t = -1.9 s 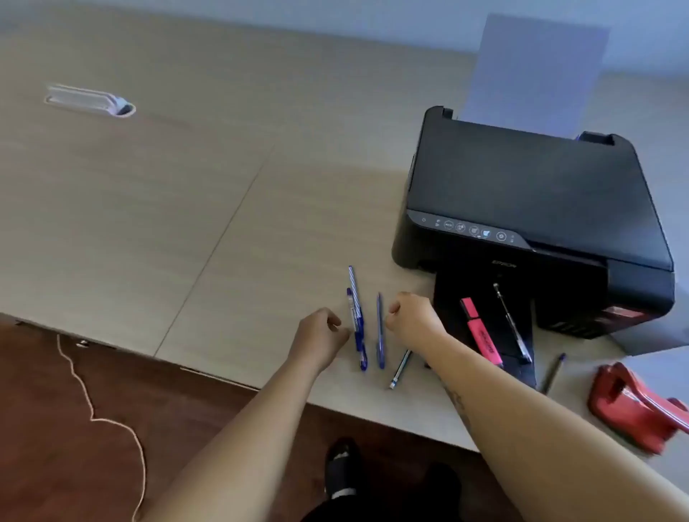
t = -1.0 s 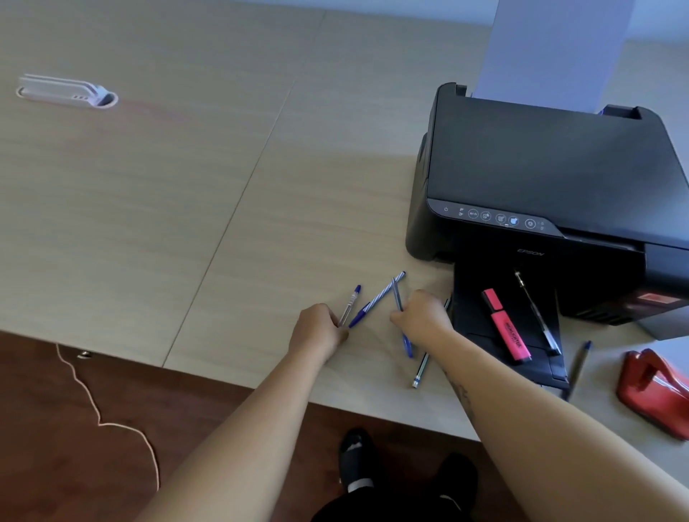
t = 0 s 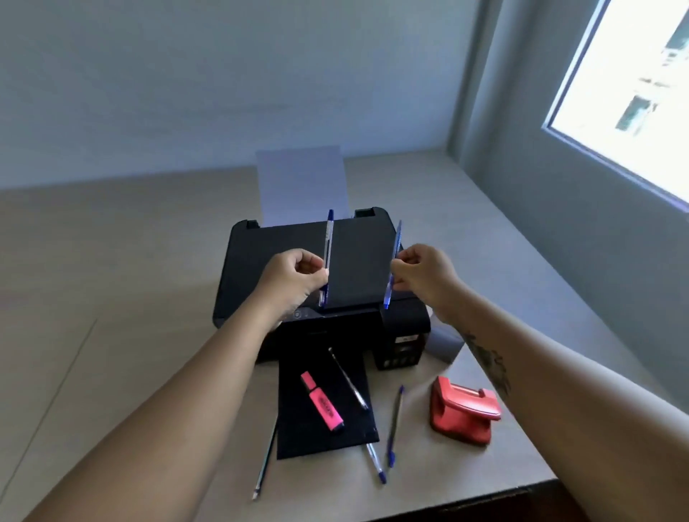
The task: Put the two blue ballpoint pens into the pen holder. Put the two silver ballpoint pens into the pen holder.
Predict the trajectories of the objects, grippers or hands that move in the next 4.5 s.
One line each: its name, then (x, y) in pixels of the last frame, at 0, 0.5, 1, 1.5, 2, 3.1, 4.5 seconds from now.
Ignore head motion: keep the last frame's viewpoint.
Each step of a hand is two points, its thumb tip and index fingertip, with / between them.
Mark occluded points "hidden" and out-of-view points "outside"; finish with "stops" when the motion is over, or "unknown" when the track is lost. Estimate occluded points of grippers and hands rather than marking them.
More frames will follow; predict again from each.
clear ballpoint pen with blue ends: (326, 258) (446, 266) (454, 298) (465, 319) stops
translucent blue ballpoint pen: (393, 265) (505, 274) (490, 307) (474, 319) hidden hidden hidden
silver striped pen with blue cap: (218, 415) (218, 415) (218, 415) (218, 415) (218, 415) (220, 412) (174, 383)
silver and dark striped pencil: (265, 459) (265, 459) (265, 459) (265, 459) (265, 459) (270, 432) (217, 382)
left hand: (326, 273)/(324, 270) (459, 274)/(451, 266) (463, 299)/(458, 301) (445, 269)/(440, 271) (273, 275)/(272, 281) (211, 428)/(214, 424) (165, 408)/(169, 406)
right hand: (394, 266)/(395, 267) (496, 277)/(496, 271) (487, 303)/(485, 307) (501, 267)/(495, 272) (339, 272)/(335, 279) (267, 472)/(263, 457) (216, 380)/(220, 377)

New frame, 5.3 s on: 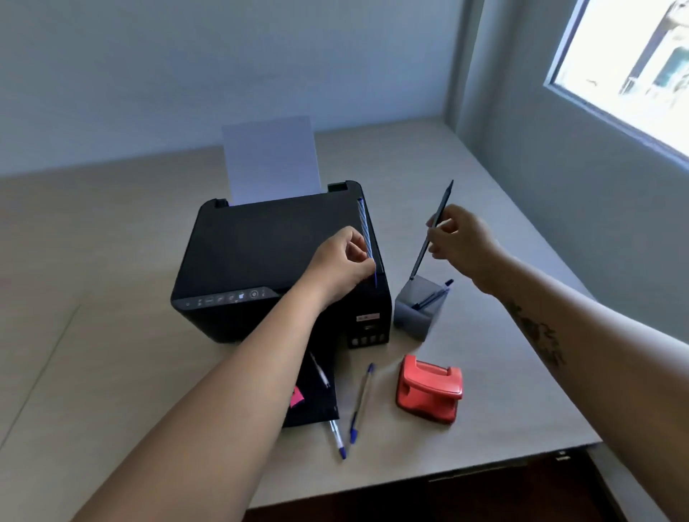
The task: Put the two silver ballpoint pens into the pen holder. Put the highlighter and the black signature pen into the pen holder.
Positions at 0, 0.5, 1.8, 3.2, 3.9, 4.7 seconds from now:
silver striped pen with blue cap: (368, 242) (443, 263) hidden hidden hidden hidden
silver and dark striped pencil: (432, 229) (458, 283) (447, 291) stops
pink highlighter: (295, 396) (295, 396) (295, 396) (284, 375) (398, 258) (426, 288)
black and clear signature pen: (319, 369) (319, 369) (319, 369) (327, 343) (462, 261) (439, 292)
left hand: (372, 263)/(365, 255) (430, 279)/(432, 274) (279, 329)/(273, 333) (291, 362)/(280, 358) (407, 253)/(395, 237) (427, 263)/(425, 256)
right hand: (431, 233)/(428, 230) (457, 283)/(454, 286) (320, 325)/(321, 332) (342, 366)/(339, 364) (447, 278)/(448, 267) (452, 284)/(451, 281)

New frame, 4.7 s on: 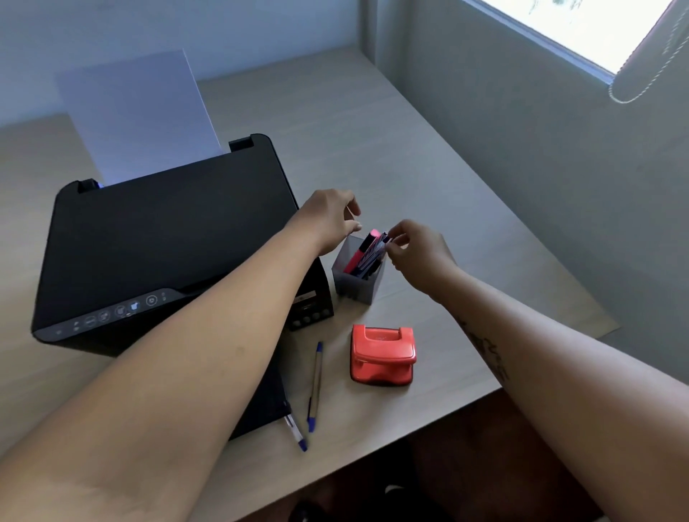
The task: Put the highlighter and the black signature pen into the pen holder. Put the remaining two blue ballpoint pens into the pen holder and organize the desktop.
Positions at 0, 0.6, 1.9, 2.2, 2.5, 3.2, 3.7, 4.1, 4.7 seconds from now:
black and clear signature pen: (376, 254) (359, 270) hidden hidden hidden hidden hidden hidden hidden
clear pen with blue cap and grip: (294, 429) (294, 429) (284, 445) (310, 438) (326, 352) (357, 241) (378, 257) hidden hidden
tan ballpoint pen with blue cap: (315, 386) (315, 386) (330, 402) (339, 385) (377, 308) (384, 245) (382, 259) hidden hidden
red hole punch: (382, 355) (382, 355) (382, 355) (382, 355) (382, 355) (382, 355) (382, 355) (382, 355) (386, 337)
left hand: (358, 223)/(355, 215) (283, 317)/(279, 322) (289, 459)/(293, 464) (315, 463)/(315, 470) (332, 381)/(327, 385) (355, 253)/(352, 251) (353, 246)/(351, 240) (354, 282)/(357, 233) (352, 281)/(361, 252)
right hand: (388, 243)/(387, 238) (339, 322)/(338, 329) (322, 398)/(330, 399) (326, 381)/(336, 382) (371, 303)/(375, 303) (389, 241)/(388, 241) (407, 255)/(405, 258) (392, 311)/(395, 306) (360, 337)/(383, 351)

